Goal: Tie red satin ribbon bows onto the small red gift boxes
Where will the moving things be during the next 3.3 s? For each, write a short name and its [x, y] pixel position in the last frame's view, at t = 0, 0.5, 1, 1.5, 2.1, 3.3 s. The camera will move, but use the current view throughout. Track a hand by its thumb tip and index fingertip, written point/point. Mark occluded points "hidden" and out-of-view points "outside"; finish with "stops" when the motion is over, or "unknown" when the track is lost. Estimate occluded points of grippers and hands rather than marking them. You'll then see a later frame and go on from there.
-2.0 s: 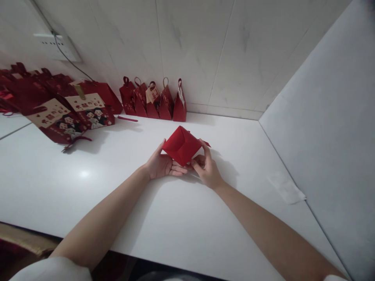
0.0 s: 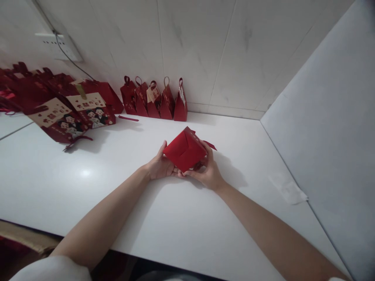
left hand: [164, 140]/[190, 160] [163, 143]/[188, 159] [169, 145]/[189, 159] [178, 159]/[179, 139] [177, 155]/[182, 145] [178, 153]/[183, 146]
right hand: [185, 174]/[200, 141] [185, 175]/[201, 140] [190, 165]/[203, 138] [192, 166]/[204, 138] [192, 161]/[197, 145] [193, 159]/[196, 146]

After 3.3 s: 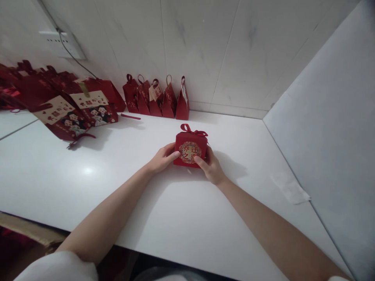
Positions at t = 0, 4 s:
red cube gift box with ribbon bow: [190, 149] [182, 146]
left hand: [180, 152]/[185, 144] [157, 136]/[156, 130]
right hand: [195, 157]/[198, 144] [221, 130]/[215, 126]

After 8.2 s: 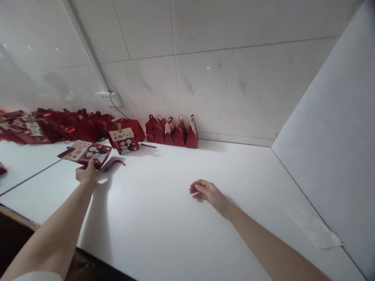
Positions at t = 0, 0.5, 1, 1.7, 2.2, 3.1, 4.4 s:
wedding-couple gift box with red strap: hidden [171, 157] [198, 171] [193, 178] [201, 193] [204, 196] [212, 202]
right hand: [196, 185]/[192, 188] [200, 181]/[200, 174] [212, 171]/[210, 170] [206, 180]/[210, 172] [203, 181]/[204, 179] [208, 189]/[208, 187] [207, 184]/[203, 183]

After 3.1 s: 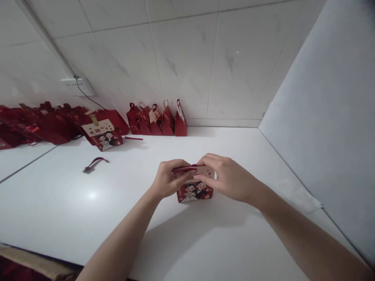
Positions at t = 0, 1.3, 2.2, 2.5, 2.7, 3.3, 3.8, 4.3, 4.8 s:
wedding-couple gift box with red strap: [195, 183] [203, 189] [199, 182] [199, 184] [199, 186] [197, 184] [196, 186] stops
left hand: [195, 172]/[193, 173] [205, 182]/[199, 189] [200, 171]/[198, 174] [201, 173]/[199, 173] [201, 176]/[201, 175] [197, 173]/[196, 172] [198, 172]/[197, 174] [195, 171]/[188, 179] [197, 170]/[191, 179]
right hand: [198, 176]/[198, 173] [196, 171]/[191, 169] [213, 167]/[203, 164] [204, 170]/[204, 172] [205, 172]/[205, 175] [213, 171]/[205, 166] [219, 173]/[212, 173] [215, 179]/[219, 177] [217, 175]/[220, 176]

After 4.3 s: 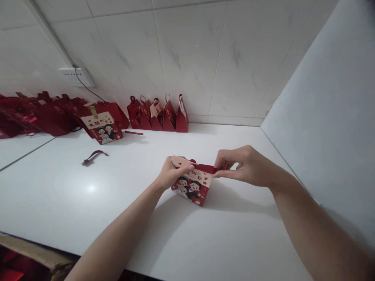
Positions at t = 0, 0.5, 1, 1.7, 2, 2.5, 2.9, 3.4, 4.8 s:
wedding-couple gift box with red strap: [193, 182] [194, 182] [190, 172] [190, 155] stops
left hand: [196, 167]/[187, 175] [197, 166]/[190, 175] [190, 158]/[188, 165] [186, 155]/[183, 148] [175, 148]/[186, 151] [177, 150]/[185, 150] [178, 161]/[183, 160] [179, 167]/[185, 160] [181, 159]/[181, 149]
right hand: [216, 176]/[220, 174] [218, 172]/[221, 173] [208, 160]/[210, 158] [199, 160]/[198, 155] [200, 161]/[198, 157] [199, 162]/[194, 158] [199, 162]/[194, 159] [199, 162]/[195, 158] [201, 163]/[199, 152]

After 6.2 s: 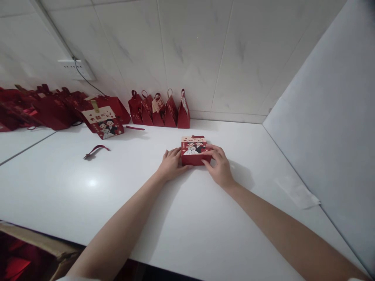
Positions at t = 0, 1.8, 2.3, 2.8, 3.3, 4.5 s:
wedding-couple gift box with red strap: [195, 151] [193, 151] [193, 148] [202, 148] [206, 152] [199, 151]
left hand: [192, 164]/[188, 148] [195, 166]/[190, 139] [196, 166]/[188, 139] [200, 171]/[198, 144] [203, 174]/[203, 148] [185, 152]/[182, 150]
right hand: [206, 159]/[203, 155] [196, 171]/[199, 165] [201, 165]/[203, 171] [203, 165]/[205, 170] [209, 161]/[208, 168] [206, 156]/[213, 153]

